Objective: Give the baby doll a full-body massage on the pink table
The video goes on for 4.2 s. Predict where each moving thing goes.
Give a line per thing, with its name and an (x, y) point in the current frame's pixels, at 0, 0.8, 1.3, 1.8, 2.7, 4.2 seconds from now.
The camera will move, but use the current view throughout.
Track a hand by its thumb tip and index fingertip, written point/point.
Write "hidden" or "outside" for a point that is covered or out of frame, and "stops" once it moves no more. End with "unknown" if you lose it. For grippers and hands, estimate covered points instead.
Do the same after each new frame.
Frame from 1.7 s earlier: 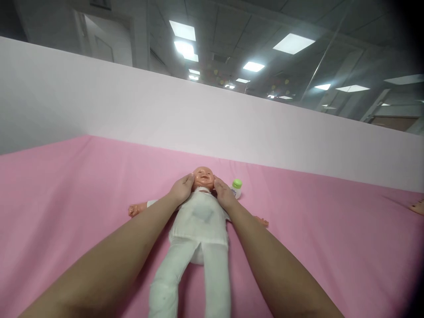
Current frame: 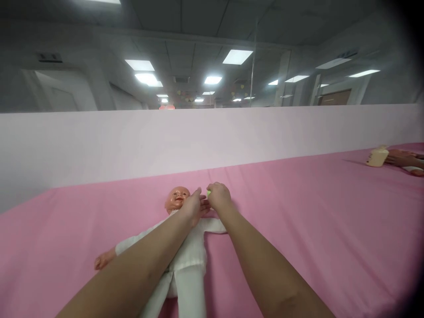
left hand: (200, 187)/(207, 194) (167, 194)/(183, 198) (137, 189)/(159, 185) (144, 190)/(168, 187) (143, 189)/(166, 187) (162, 212)/(163, 214)
right hand: (213, 193)/(206, 189) (192, 194)/(192, 187) (139, 248)/(138, 216) (153, 234)/(156, 201) (142, 243)/(149, 206) (145, 252)/(142, 258)

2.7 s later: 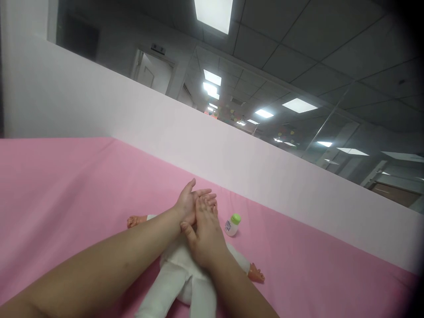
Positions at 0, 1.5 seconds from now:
left hand: (196, 179)/(210, 188) (191, 205)/(191, 208)
right hand: (183, 224)/(197, 197) (183, 235)/(177, 237)

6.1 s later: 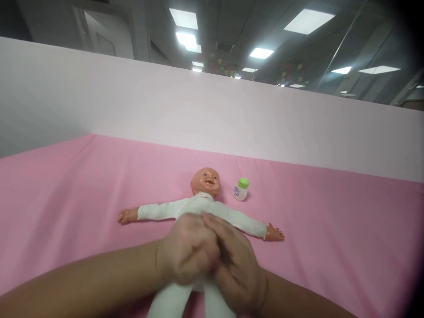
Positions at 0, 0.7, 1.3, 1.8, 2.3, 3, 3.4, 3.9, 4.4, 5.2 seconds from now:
baby doll in white clothes: (199, 231) (199, 231) (203, 239) stops
left hand: (216, 247)/(203, 257) (194, 198)/(190, 205) (196, 200)/(191, 208) outside/(238, 313) (198, 208)/(202, 207) (193, 200)/(190, 209) (193, 201)/(192, 209) outside/(233, 317) (218, 252)/(229, 227) (193, 202)/(196, 204)
right hand: (214, 257)/(206, 219) (189, 285)/(181, 241) (227, 206)/(224, 213) (229, 208)/(228, 214) (231, 208)/(229, 215) outside/(167, 277) (210, 231)/(204, 209) (226, 207)/(224, 214) (226, 209)/(224, 216) outside/(159, 307)

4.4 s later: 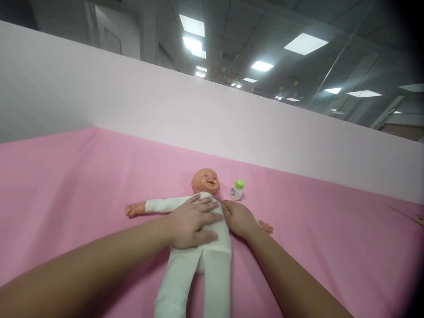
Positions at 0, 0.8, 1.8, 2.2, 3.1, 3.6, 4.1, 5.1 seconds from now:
left hand: (216, 238)/(225, 219) (195, 196)/(197, 199) outside/(237, 303) (215, 238)/(226, 215) (194, 192)/(191, 199) (193, 193)/(191, 199) (177, 213)/(194, 203) (159, 198)/(159, 192)
right hand: (223, 205)/(220, 212) (180, 305)/(165, 278) (226, 204)/(226, 212) (225, 205)/(223, 212) unknown

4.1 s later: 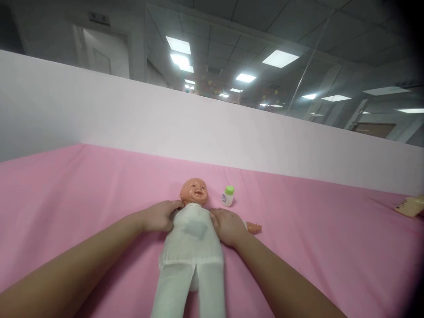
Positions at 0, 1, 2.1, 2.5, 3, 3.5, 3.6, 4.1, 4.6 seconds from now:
left hand: (168, 226)/(186, 214) (150, 213)/(150, 206) (153, 195)/(153, 192) (153, 191)/(152, 196) (153, 195)/(154, 191) (155, 194)/(153, 195) stops
right hand: (211, 213)/(210, 219) (243, 227)/(241, 211) (244, 208)/(243, 207) (242, 205)/(243, 213) (243, 210)/(240, 206) (239, 210)/(244, 213) (239, 210)/(243, 214) (242, 209)/(238, 208) (240, 211)/(243, 214)

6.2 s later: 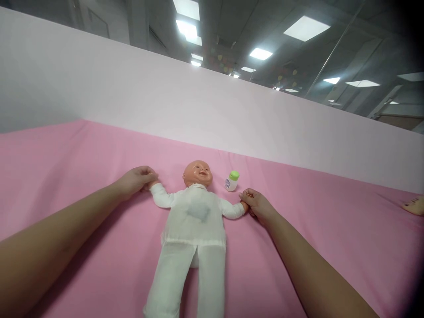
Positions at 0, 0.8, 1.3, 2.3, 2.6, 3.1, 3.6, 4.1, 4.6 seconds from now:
right hand: (239, 193)/(245, 199) (242, 198)/(241, 194) (237, 194)/(243, 200) (243, 195)/(241, 189) (238, 195)/(243, 197) (241, 192)/(240, 196) (242, 199)/(241, 194) (243, 189)/(245, 198) (243, 194)/(241, 192)

